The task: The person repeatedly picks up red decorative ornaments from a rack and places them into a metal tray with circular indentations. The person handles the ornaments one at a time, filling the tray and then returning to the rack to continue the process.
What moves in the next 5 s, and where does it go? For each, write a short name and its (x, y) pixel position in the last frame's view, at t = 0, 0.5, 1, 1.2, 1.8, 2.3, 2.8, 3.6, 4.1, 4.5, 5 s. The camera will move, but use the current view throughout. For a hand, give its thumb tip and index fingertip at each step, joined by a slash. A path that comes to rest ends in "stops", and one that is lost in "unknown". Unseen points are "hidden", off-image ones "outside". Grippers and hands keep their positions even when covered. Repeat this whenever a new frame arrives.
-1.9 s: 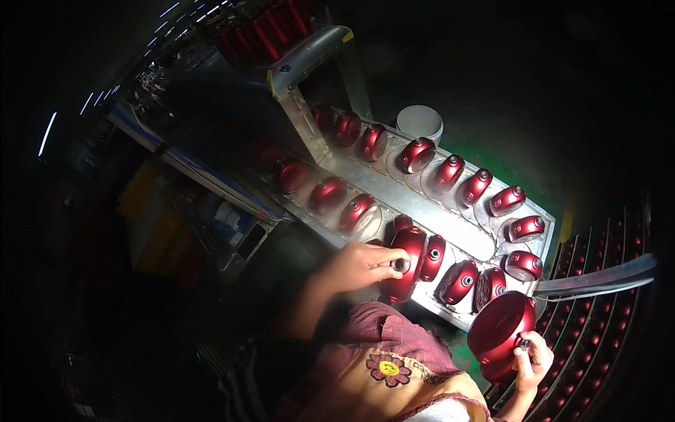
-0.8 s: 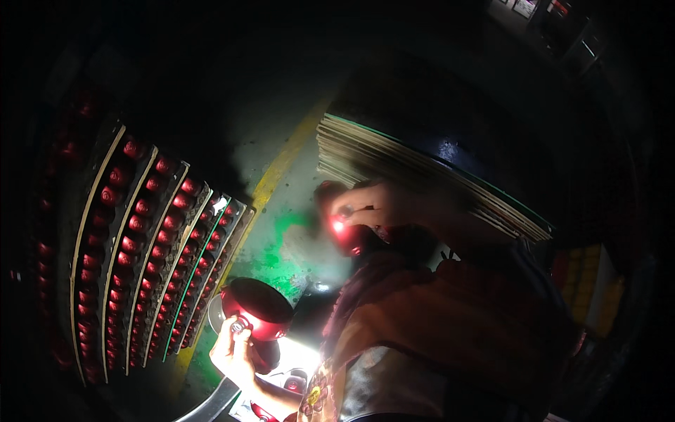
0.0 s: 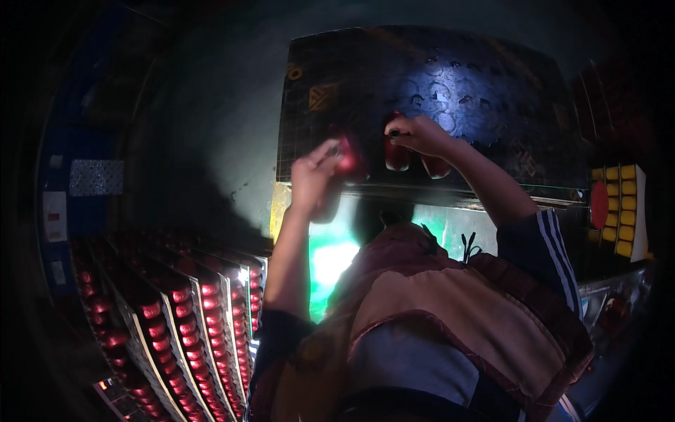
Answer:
round red bottle ornament: (349, 159) (357, 133) (328, 151) (328, 151) hidden hidden hidden hidden hidden hidden hidden
pair of round red bottle ornaments: (413, 151) (417, 137) (432, 134) (432, 134) hidden hidden hidden hidden hidden hidden hidden
round red bottle ornament: hidden hidden hidden (137, 386) (137, 386) (138, 394) (145, 387) outside outside outside outside
round red bottle ornament: hidden hidden hidden hidden hidden (86, 277) (90, 265) (74, 233) (143, 392) (208, 408) (219, 407)
left hand: (340, 158)/(338, 145) (352, 128)/(351, 114) (319, 125)/(316, 115) (255, 206)/(251, 194) (176, 377)/(173, 374) (147, 404)/(139, 406) (141, 386)/(132, 391) outside outside (253, 421)/(246, 415) outside/(244, 416)
right hand: (394, 143)/(387, 135) (403, 121)/(396, 108) (454, 92)/(451, 81) (411, 93)/(406, 80) (134, 278)/(125, 283) (81, 277)/(75, 275) (86, 276)/(78, 267) (65, 227)/(62, 213) (123, 376)/(127, 388) (197, 404)/(207, 415) (213, 404)/(221, 416)

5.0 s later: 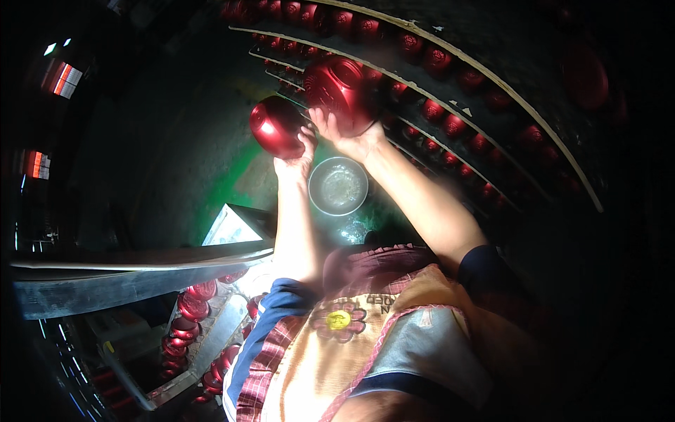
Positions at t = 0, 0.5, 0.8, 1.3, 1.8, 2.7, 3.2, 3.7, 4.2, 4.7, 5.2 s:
round red bottle ornament: (280, 128) (326, 261) (308, 357) (213, 416) (208, 383) (192, 383) stops
round red bottle ornament: (342, 95) (385, 186) (364, 271) (281, 336) (224, 360) (176, 331) (174, 331) (169, 358) stops
left hand: (276, 133)/(298, 120) (306, 244)/(324, 229) (296, 333)/(303, 320) (226, 399)/(216, 395) (240, 365)/(227, 363) (187, 314)/(182, 310) (221, 358)/(214, 351) (248, 354)/(239, 347) (233, 357)/(222, 347) (180, 335)/(167, 335) (173, 346)/(161, 348)
right hand: (358, 90)/(325, 92) (404, 163)/(363, 166) (376, 239)/(344, 250) (296, 303)/(283, 305) (233, 332)/(230, 309) (194, 316)/(180, 304) (193, 326)/(176, 319) (192, 308)/(187, 301) (185, 318)/(177, 309) (215, 312)/(209, 307) (216, 316)/(211, 308)

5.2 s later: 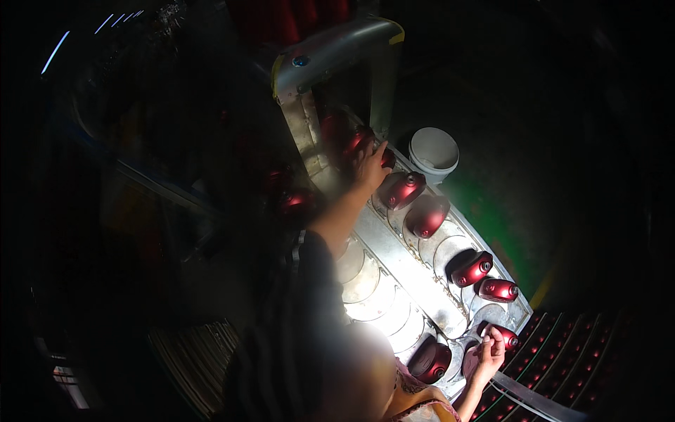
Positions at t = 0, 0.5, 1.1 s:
left hand: (388, 170)/(387, 146) (340, 305)/(341, 295) (200, 317)/(174, 296)
right hand: (487, 338)/(494, 329) (467, 364)/(465, 366) (439, 409)/(436, 408)

